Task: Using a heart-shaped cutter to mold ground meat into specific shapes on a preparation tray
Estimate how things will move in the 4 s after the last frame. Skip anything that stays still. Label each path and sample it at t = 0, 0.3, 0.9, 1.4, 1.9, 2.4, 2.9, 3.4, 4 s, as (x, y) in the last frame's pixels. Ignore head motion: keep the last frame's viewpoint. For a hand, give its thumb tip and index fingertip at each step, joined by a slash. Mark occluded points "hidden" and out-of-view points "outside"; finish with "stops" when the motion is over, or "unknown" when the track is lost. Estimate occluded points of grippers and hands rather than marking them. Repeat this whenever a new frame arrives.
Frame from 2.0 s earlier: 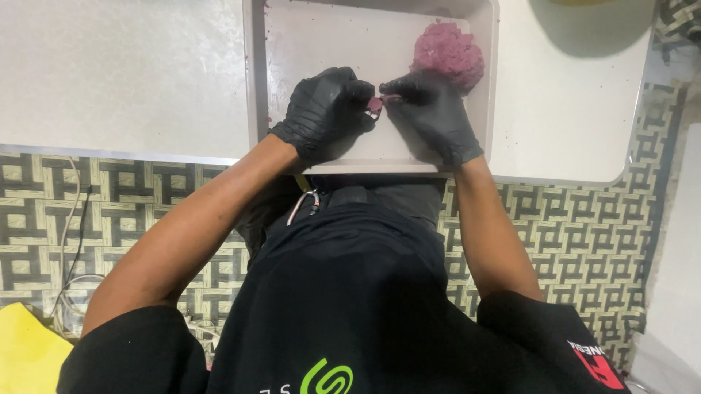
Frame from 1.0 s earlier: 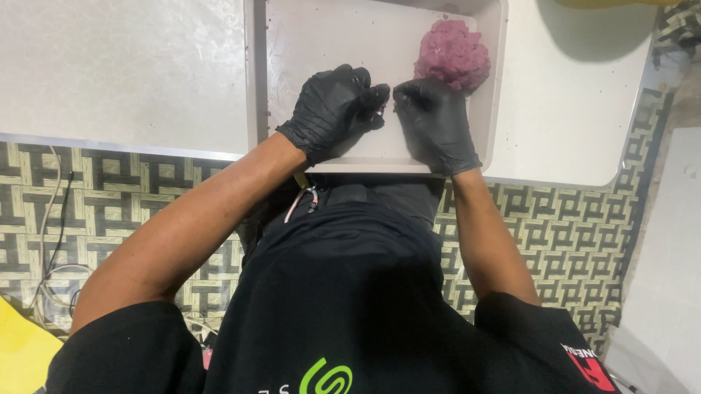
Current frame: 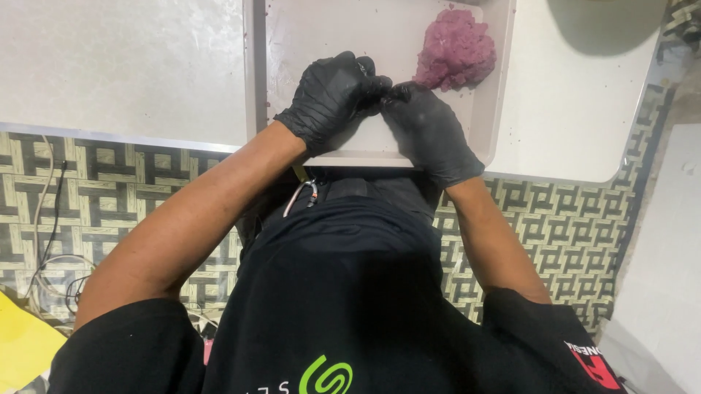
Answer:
left hand: (378, 95)/(383, 100) (379, 102)/(380, 110) (383, 101)/(385, 102) (376, 97)/(371, 85) (381, 100)/(381, 104) (382, 102)/(373, 108) (380, 99)/(380, 111) (379, 95)/(379, 108) (387, 101)/(369, 82)
right hand: (385, 106)/(385, 108) (396, 101)/(394, 96) (387, 93)/(391, 114) (402, 99)/(399, 106) (383, 91)/(378, 98) (416, 96)/(427, 116) (397, 97)/(393, 113) (404, 102)/(402, 117) (399, 99)/(388, 105)

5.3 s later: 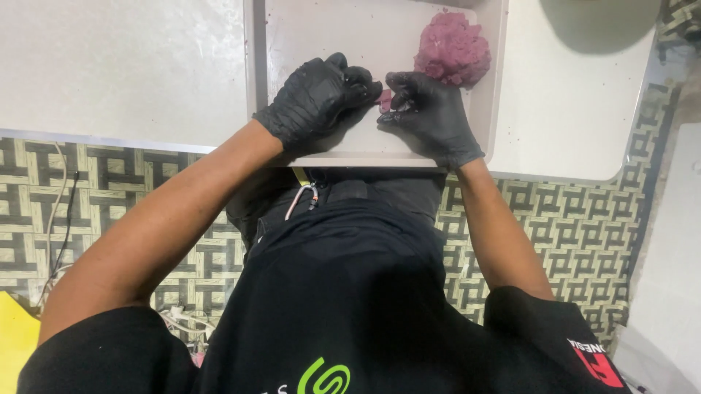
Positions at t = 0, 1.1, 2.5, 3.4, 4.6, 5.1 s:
left hand: (372, 95)/(367, 104) (363, 140)/(374, 93) (372, 132)/(358, 86) (378, 125)/(348, 55) (383, 132)/(352, 66) (378, 121)/(365, 111)
right hand: (376, 126)/(389, 82) (379, 100)/(382, 99) (363, 98)/(374, 106) (362, 109)/(373, 106) (356, 93)/(374, 102) (376, 85)/(392, 99)

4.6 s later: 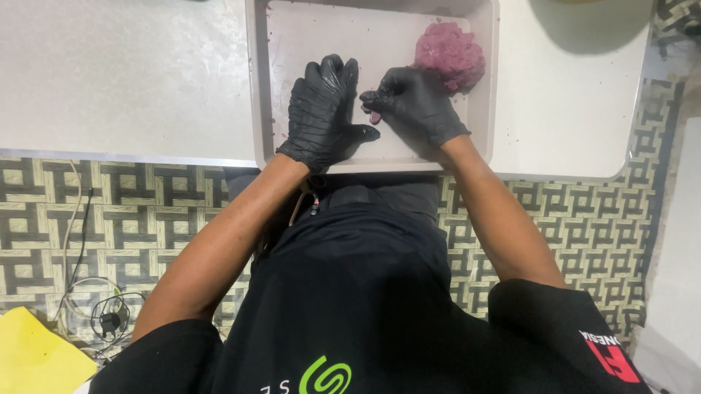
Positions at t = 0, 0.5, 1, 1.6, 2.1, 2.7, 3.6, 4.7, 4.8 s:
left hand: (384, 139)/(351, 77) (379, 128)/(365, 119) (378, 121)/(363, 93) (377, 122)/(361, 104) (375, 116)/(358, 118) (368, 109)/(362, 121) (363, 103)/(353, 116) (368, 111)/(365, 118) (374, 96)/(355, 109)
right hand: (356, 102)/(373, 110) (375, 94)/(391, 107) (374, 91)/(365, 89) (391, 88)/(392, 101) (434, 76)/(430, 75) (417, 83)/(413, 74) (439, 69)/(429, 41) (399, 90)/(391, 99) (402, 99)/(400, 117)

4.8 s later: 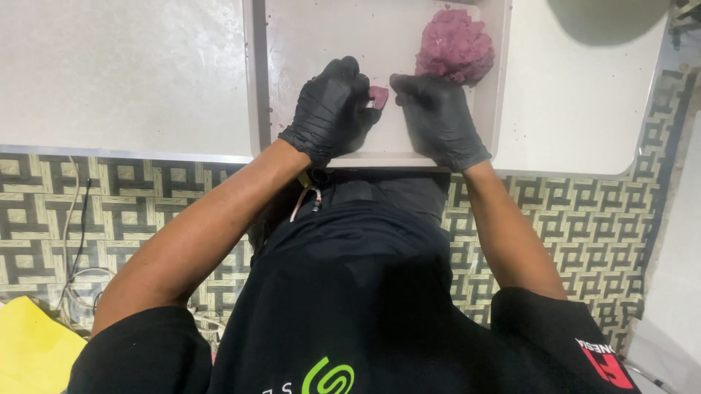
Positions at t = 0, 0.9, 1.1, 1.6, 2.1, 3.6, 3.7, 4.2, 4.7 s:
metal heart-shaped cutter: (377, 98) (380, 95) (382, 96) (381, 95) (374, 73) (353, 36) stops
left hand: (378, 90)/(357, 103) (383, 93)/(373, 96) (381, 95)/(376, 95) (381, 98)/(376, 92) (369, 77)/(359, 67) (359, 46)/(338, 26) stops
right hand: (407, 94)/(405, 113) (396, 93)/(380, 92) (400, 92)/(382, 93) (404, 89)/(383, 87) (442, 57)/(434, 37) (382, 79)/(364, 88) (379, 79)/(365, 91) (365, 75)/(384, 99) (369, 93)/(380, 113)

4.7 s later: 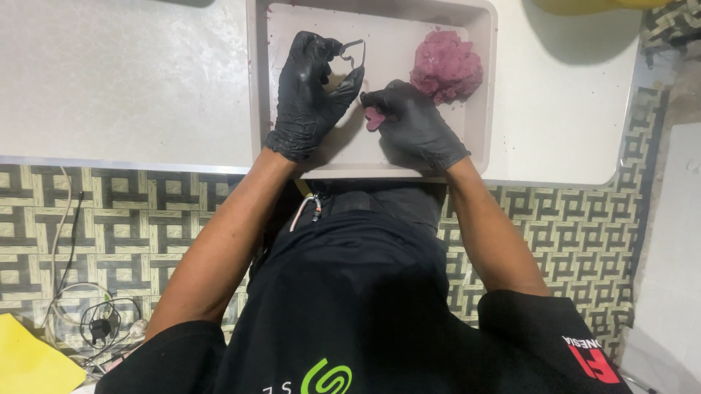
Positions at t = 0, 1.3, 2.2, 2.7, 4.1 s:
metal heart-shaped cutter: (354, 55) (362, 38) (364, 53) (370, 67) (372, 90)
pink ground meat heart: (373, 117) outside stops
left hand: (357, 67)/(339, 47) (366, 54)/(348, 28) (367, 66)/(351, 43) (373, 84)/(356, 59) (371, 104)/(359, 80)
right hand: (366, 109)/(377, 128) outside outside (473, 91)/(495, 36) (450, 105)/(457, 97)

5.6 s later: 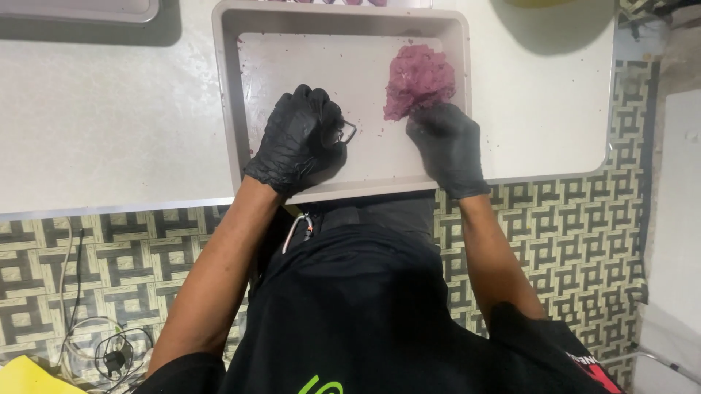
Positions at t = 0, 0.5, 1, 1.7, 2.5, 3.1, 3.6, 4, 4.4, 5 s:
small pinch of pink ground meat: hidden hidden (361, 129) (351, 127) (351, 133) (353, 136) (347, 138) (350, 135) stops
left hand: (344, 146)/(329, 120) (341, 152)/(336, 131) (329, 140)/(331, 136) (337, 145)/(329, 141) (344, 135)/(344, 134) (342, 148)/(331, 142) (341, 143)/(333, 138) (343, 142)/(330, 141) (355, 139)/(336, 137) (345, 147)/(336, 150)
right hand: (407, 123)/(414, 115) (405, 126)/(414, 121) (359, 127)/(356, 134) (345, 131)/(349, 124) (346, 126)/(352, 133) (352, 142)/(348, 131) (360, 133)/(365, 147) (353, 132)/(347, 128) (357, 143)/(349, 135) (348, 134)/(349, 129)

